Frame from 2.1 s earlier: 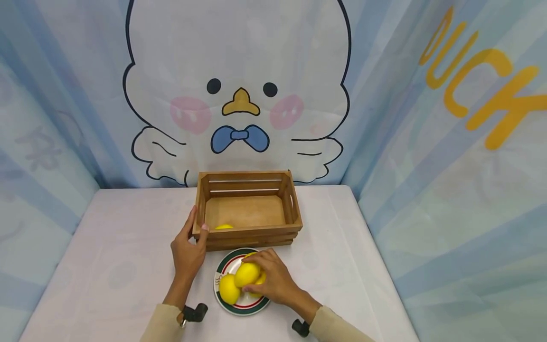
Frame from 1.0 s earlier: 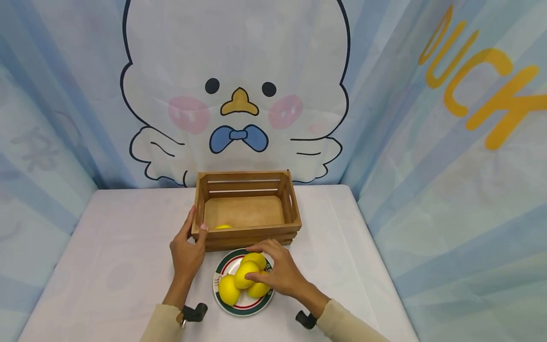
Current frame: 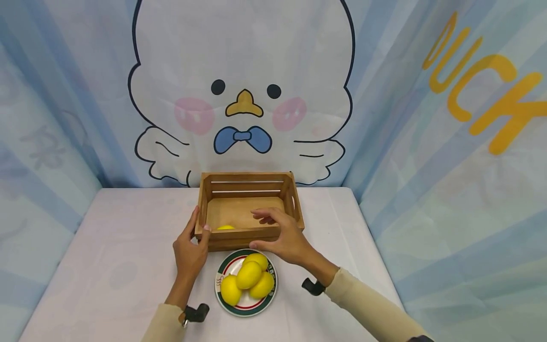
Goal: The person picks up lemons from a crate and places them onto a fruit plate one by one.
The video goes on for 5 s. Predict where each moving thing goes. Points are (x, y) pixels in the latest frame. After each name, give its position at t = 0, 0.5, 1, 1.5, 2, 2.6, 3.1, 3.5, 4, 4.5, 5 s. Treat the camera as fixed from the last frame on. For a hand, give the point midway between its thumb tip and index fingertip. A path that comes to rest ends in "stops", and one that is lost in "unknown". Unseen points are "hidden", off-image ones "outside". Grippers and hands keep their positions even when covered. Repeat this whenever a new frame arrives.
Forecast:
right hand: (252, 228) (250, 218) (249, 209) (246, 203) (242, 201) (240, 200) (238, 200) (235, 205) (233, 213) (233, 219) (232, 223)

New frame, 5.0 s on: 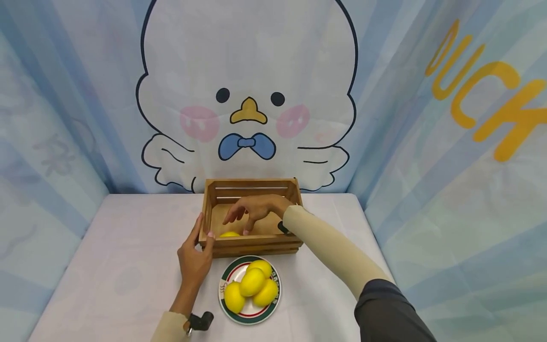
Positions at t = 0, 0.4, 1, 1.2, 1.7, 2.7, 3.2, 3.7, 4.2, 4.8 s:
yellow lemon: (230, 235) (230, 235) (230, 235) (230, 235) (225, 235) (227, 217) (232, 211) (241, 219) (255, 228) (265, 235)
right hand: (236, 229) (237, 232) (237, 233) (232, 235) (228, 238) (228, 218) (234, 213) (245, 221) (258, 230) (267, 237)

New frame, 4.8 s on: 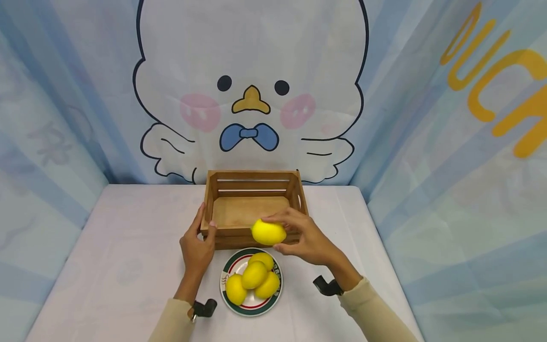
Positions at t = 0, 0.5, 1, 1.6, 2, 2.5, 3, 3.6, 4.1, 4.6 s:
yellow lemon: (268, 232) (274, 243) (271, 263) (266, 285) (263, 298) (260, 303) (258, 307) (253, 306) stops
right hand: (269, 233) (275, 244) (273, 262) (269, 282) (266, 294) (264, 300) (261, 304) (259, 304) (264, 303) (268, 300)

